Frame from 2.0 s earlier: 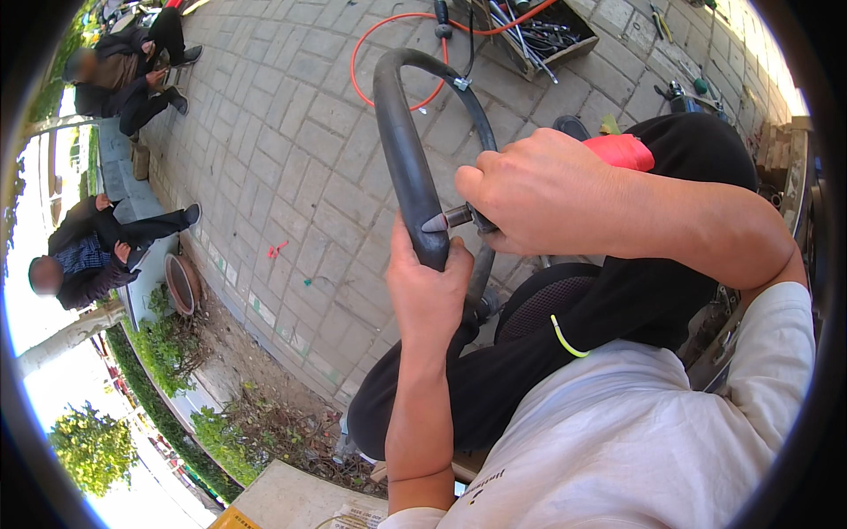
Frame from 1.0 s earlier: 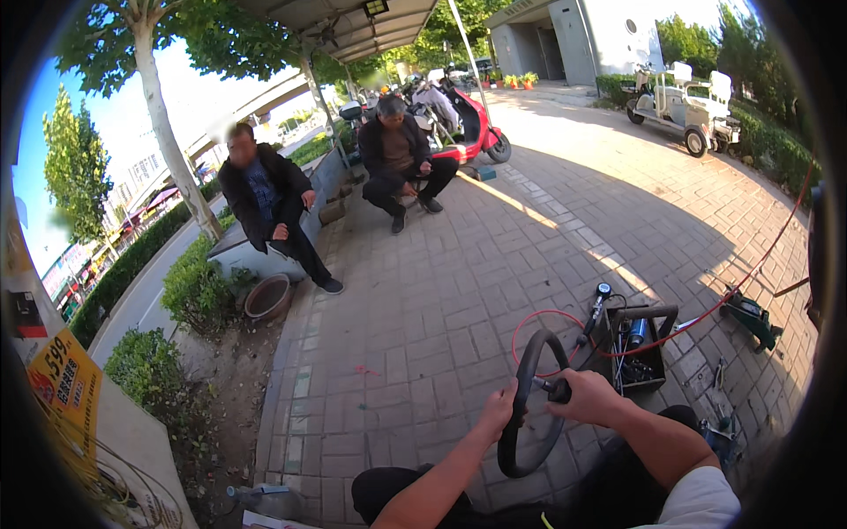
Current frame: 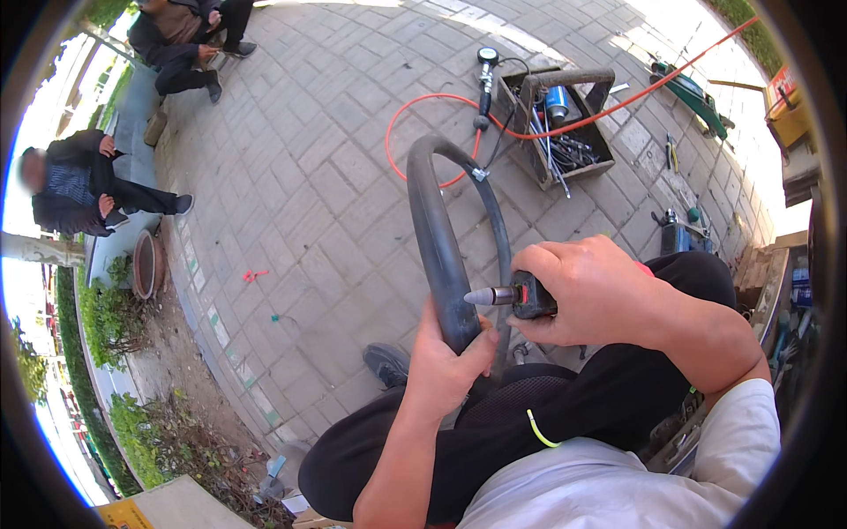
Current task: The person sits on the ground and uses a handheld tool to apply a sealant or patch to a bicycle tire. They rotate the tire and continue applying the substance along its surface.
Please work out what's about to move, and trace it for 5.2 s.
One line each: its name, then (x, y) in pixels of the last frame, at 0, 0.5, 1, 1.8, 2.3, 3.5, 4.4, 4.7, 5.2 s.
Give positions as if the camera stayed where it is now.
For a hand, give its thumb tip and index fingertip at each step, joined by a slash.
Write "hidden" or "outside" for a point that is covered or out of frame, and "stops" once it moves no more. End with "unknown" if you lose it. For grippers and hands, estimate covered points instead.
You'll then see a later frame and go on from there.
black rubber inner tube: (435, 238) (441, 236) (455, 242) stops
red and black rotary grinder: (531, 295) (517, 308) (528, 319) (529, 310) (529, 313) (529, 314) (528, 326) stops
right hand: (524, 318)/(539, 279) (517, 322)/(530, 292) (529, 332)/(542, 304) (531, 324)/(543, 294) (532, 326)/(545, 296) (538, 331)/(546, 296) (537, 333)/(546, 310) (537, 333)/(546, 310) (540, 343)/(547, 309)

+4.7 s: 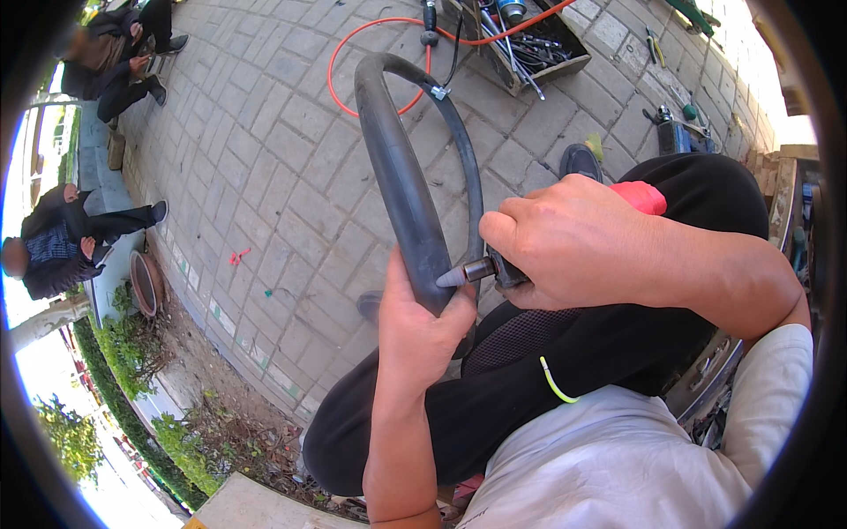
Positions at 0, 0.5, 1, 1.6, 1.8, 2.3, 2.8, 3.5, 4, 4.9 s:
black rubber inner tube: (400, 176) (402, 176) (409, 173) (404, 177) (404, 177) (371, 178) (391, 161) (388, 168) (402, 144) (402, 162)
red and black rotary grinder: (506, 266) (505, 265) (504, 262) (505, 264) (505, 261) (508, 243) (495, 244) (486, 257) (506, 231) (491, 258)
left hand: (469, 287)/(436, 239) (468, 284)/(435, 237) (475, 288)/(437, 234) (469, 286)/(435, 236) (469, 285)/(435, 237) (433, 254)/(367, 239) (425, 265)/(397, 237) (418, 260)/(408, 248) (444, 259)/(421, 227) (439, 257)/(403, 230)
right hand: (519, 272)/(525, 243) (526, 283)/(527, 240) (522, 280)/(525, 234) (525, 279)/(529, 238) (526, 277)/(530, 235) (517, 266)/(522, 216) (505, 265)/(512, 220) (499, 279)/(503, 234) (514, 259)/(508, 213) (500, 274)/(506, 229)

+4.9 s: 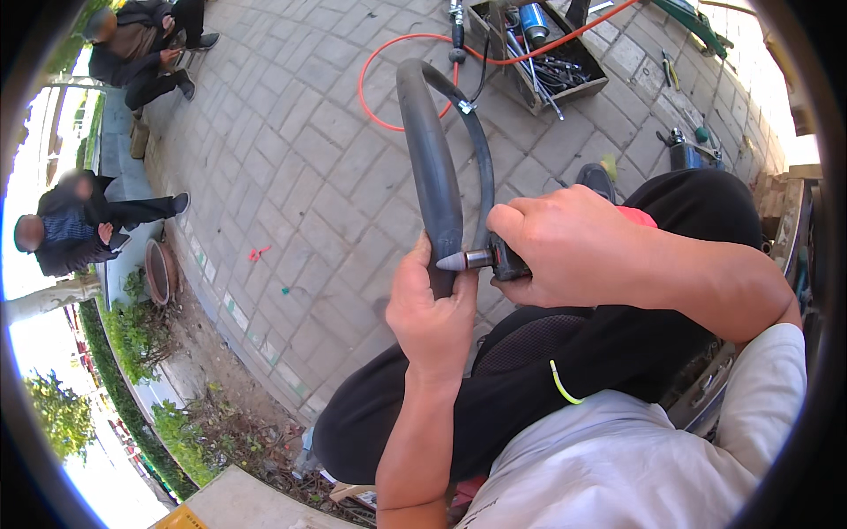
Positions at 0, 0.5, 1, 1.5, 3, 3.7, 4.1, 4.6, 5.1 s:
left hand: (459, 256)/(429, 230) (455, 258)/(422, 231) (455, 258)/(422, 231) (451, 257)/(421, 233) (471, 266)/(445, 230) (471, 266)/(443, 228) (471, 268)/(443, 229) (474, 271)/(446, 229) (483, 276)/(458, 234)

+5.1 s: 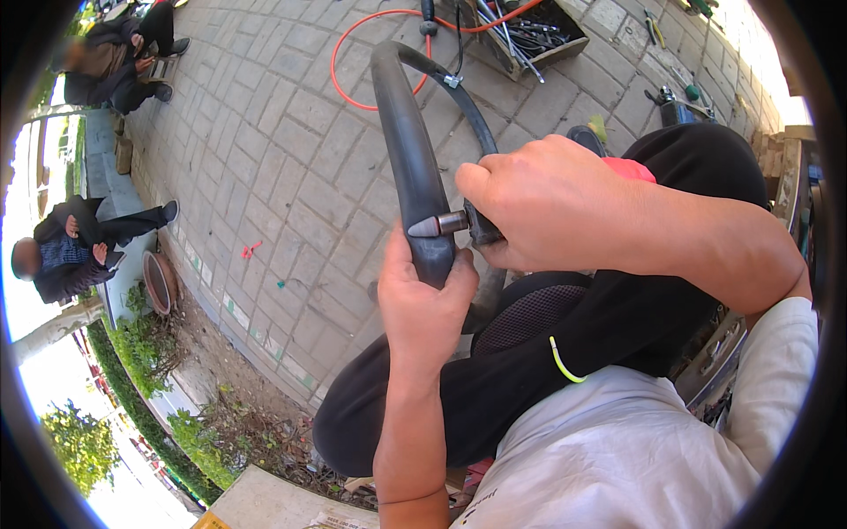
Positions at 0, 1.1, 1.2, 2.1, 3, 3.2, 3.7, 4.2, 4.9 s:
black rubber inner tube: (412, 156) (428, 226) (420, 245) (440, 212) (469, 200) (471, 202) (482, 198) (482, 232) (489, 236)
red and black rotary grinder: (482, 222) (487, 253) (490, 251) (551, 261) (556, 266) (558, 276) (575, 272) (596, 265) (577, 282)
left hand: (467, 254)/(438, 211) (471, 318)/(454, 275) (471, 322)/(453, 286) (422, 277)/(490, 238) (449, 266)/(512, 269) (455, 262)/(516, 262) (461, 261)/(529, 267) (456, 282)/(527, 301) (475, 295)/(533, 328)
right hand: (502, 244)/(506, 199) (499, 276)/(500, 237) (502, 272)/(502, 235) (554, 284)/(546, 244) (558, 277)/(567, 248) (563, 278)/(570, 249) (576, 284)/(564, 248) (588, 286)/(585, 246) (578, 298)/(586, 268)

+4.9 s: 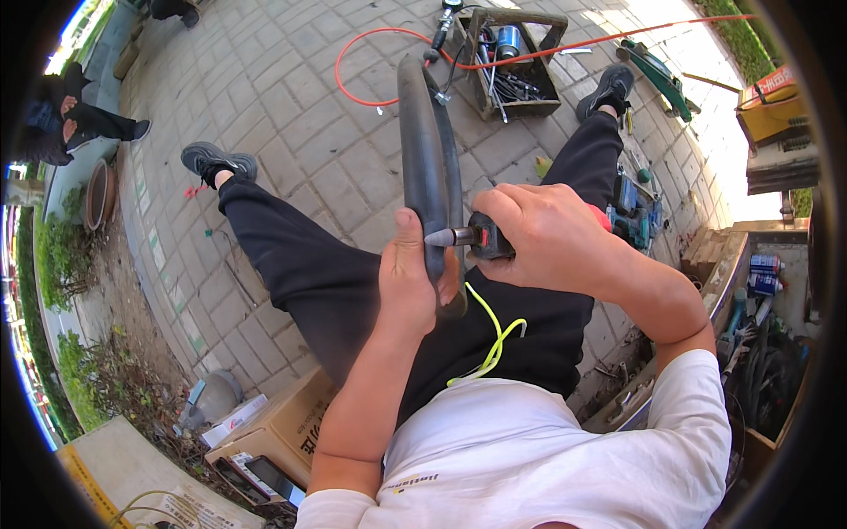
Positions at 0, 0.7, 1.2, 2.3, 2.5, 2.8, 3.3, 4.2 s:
red and black rotary grinder: (488, 237) (487, 252) (483, 256) (480, 254) stops
left hand: (394, 202)/(438, 270) (396, 202)/(439, 267) (400, 201)/(441, 266) (394, 196)/(439, 258) (393, 198)/(438, 262) (391, 198)/(438, 262) (392, 200)/(437, 266) (391, 209)/(443, 254)
right hand: (487, 259)/(498, 219) (489, 266)/(497, 229) (484, 268)/(499, 237) (481, 268)/(495, 237) (478, 258)/(494, 226) stops

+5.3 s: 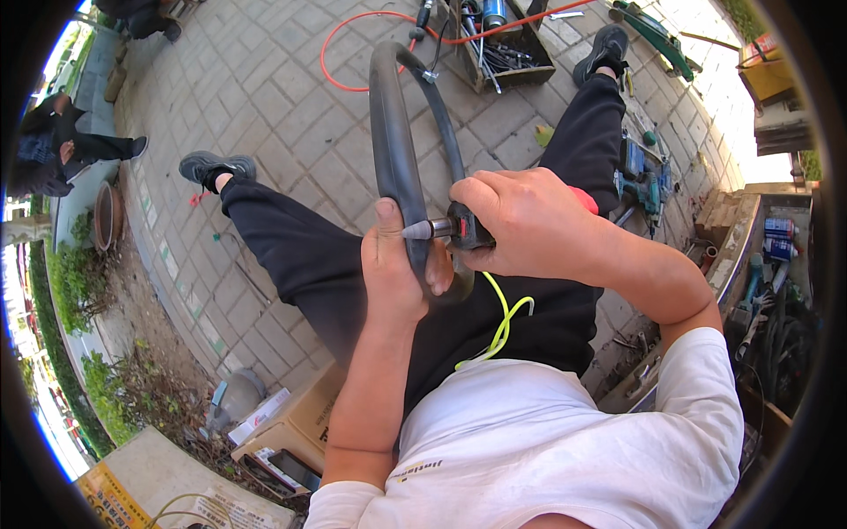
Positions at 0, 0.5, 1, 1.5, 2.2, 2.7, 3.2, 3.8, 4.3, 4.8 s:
black rubber inner tube: (393, 145) (379, 150) (400, 145) (405, 148) (402, 147) (403, 145) (400, 146) (406, 146) (399, 150) (352, 146)
red and black rotary grinder: (468, 227) (489, 209) (473, 233) (472, 231) (468, 223) (470, 222) (469, 224) (472, 228) (467, 235) (521, 164)
left hand: (368, 200)/(428, 246) (347, 201)/(433, 221) (373, 188)/(440, 238) (376, 197)/(439, 241) (373, 197)/(435, 239) (373, 195)/(435, 238) (368, 197)/(431, 248) (372, 196)/(434, 243) (365, 199)/(430, 241) (409, 188)/(390, 162)
right hand: (467, 246)/(483, 212) (481, 231)/(493, 192) (470, 244)/(485, 211) (469, 243)/(486, 212) (468, 241)/(485, 209) (470, 238)/(487, 208) (469, 241)/(484, 209) (473, 242)/(487, 209) (465, 249)/(483, 215) (510, 186)/(523, 147)

